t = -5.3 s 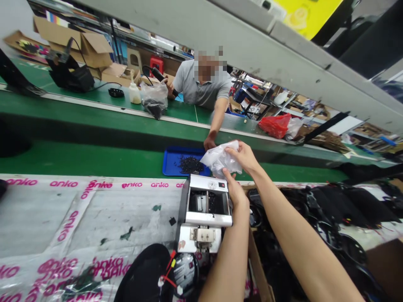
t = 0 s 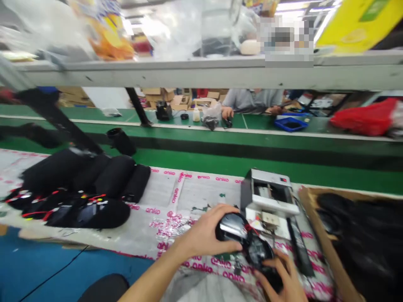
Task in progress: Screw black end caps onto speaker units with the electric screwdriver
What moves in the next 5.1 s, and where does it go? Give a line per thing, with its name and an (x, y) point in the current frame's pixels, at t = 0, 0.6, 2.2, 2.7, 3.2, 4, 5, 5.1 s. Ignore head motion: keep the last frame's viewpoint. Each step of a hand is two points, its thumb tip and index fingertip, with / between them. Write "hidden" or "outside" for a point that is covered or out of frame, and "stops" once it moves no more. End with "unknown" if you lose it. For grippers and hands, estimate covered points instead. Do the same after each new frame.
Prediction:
black cylindrical speaker unit: (232, 232) (243, 237) (243, 236) (241, 234) (241, 237) (231, 230) (234, 242) (235, 243)
black end cap with strap: (259, 253) (279, 233) hidden (271, 229) (270, 234) (253, 235) (236, 235) (237, 235)
left hand: (244, 256)/(240, 214) (249, 227)/(252, 226) (248, 224)/(250, 230) (253, 227)/(256, 228) (253, 229)/(256, 232) (239, 230)/(250, 230) (224, 218)/(237, 213) (223, 218)/(236, 213)
right hand: (258, 270)/(261, 266) (305, 239)/(265, 230) unknown

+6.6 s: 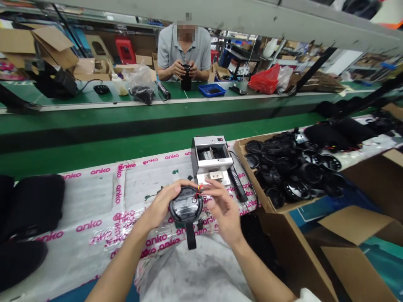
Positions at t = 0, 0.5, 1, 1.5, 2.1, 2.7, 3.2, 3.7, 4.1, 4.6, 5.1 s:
black electric screwdriver: (237, 185) (239, 180) (304, 187) (254, 168) (244, 173) (237, 168) (224, 172) (258, 163) (280, 157) (250, 169) (239, 170)
left hand: (180, 186)/(195, 188) (185, 186)/(201, 193) (189, 184)/(203, 195) (187, 184)/(201, 196) (187, 183)/(199, 194) (187, 183)/(200, 193) (187, 182)/(200, 195) (187, 183)/(196, 199) (182, 199)/(189, 186) (201, 215)/(180, 186) (203, 220)/(182, 186)
right hand: (214, 195)/(209, 191) (232, 175)/(235, 171) (386, 179)/(297, 194) (276, 175)/(224, 167) unknown

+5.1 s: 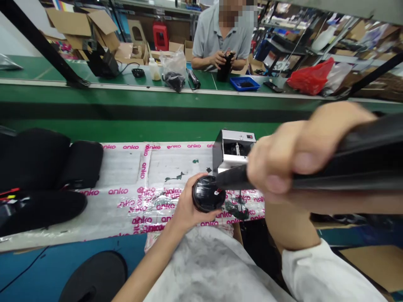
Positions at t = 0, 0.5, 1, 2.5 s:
black electric screwdriver: (318, 164) (265, 155) (234, 138) (333, 206)

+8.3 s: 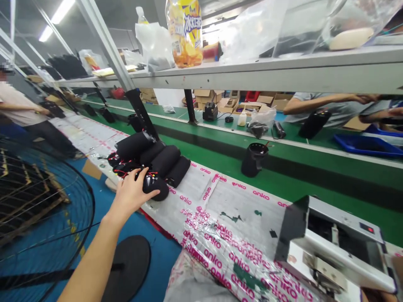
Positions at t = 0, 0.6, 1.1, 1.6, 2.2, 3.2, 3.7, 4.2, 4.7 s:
black cylindrical speaker unit: (153, 185) (195, 211) (255, 248) (276, 266) (277, 265) (276, 277) (276, 274) (274, 270) (278, 273)
black end cap with strap: hidden hidden outside outside outside outside (337, 297) (328, 296) (323, 294)

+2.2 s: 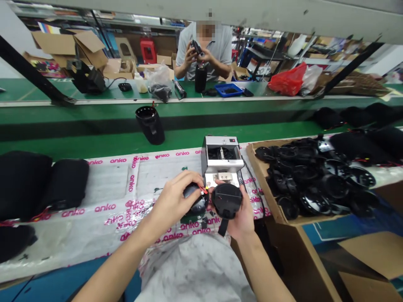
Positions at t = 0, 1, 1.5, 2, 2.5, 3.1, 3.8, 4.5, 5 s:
black cylindrical speaker unit: (195, 200) (195, 208) (195, 207) (193, 205) (195, 205) (194, 204) (193, 205) (185, 203) (183, 206)
black end cap with strap: (227, 200) (222, 203) (223, 192) (219, 194) (217, 196) (217, 196) (213, 199) (207, 206) (199, 206)
left hand: (198, 187)/(203, 189) (202, 195)/(205, 201) (205, 196)/(207, 196) (203, 193)/(205, 195) (202, 193)/(205, 194) (202, 193)/(203, 193) (203, 195)/(201, 197) (193, 195)/(196, 196) (191, 203)/(190, 204)
right hand: (240, 182)/(215, 183) (238, 188)/(215, 185) (240, 186)/(219, 173) (237, 187)/(214, 177) (232, 192)/(214, 177) (230, 189)/(211, 177) (223, 197)/(207, 176) (196, 229)/(199, 186) (188, 235)/(197, 184)

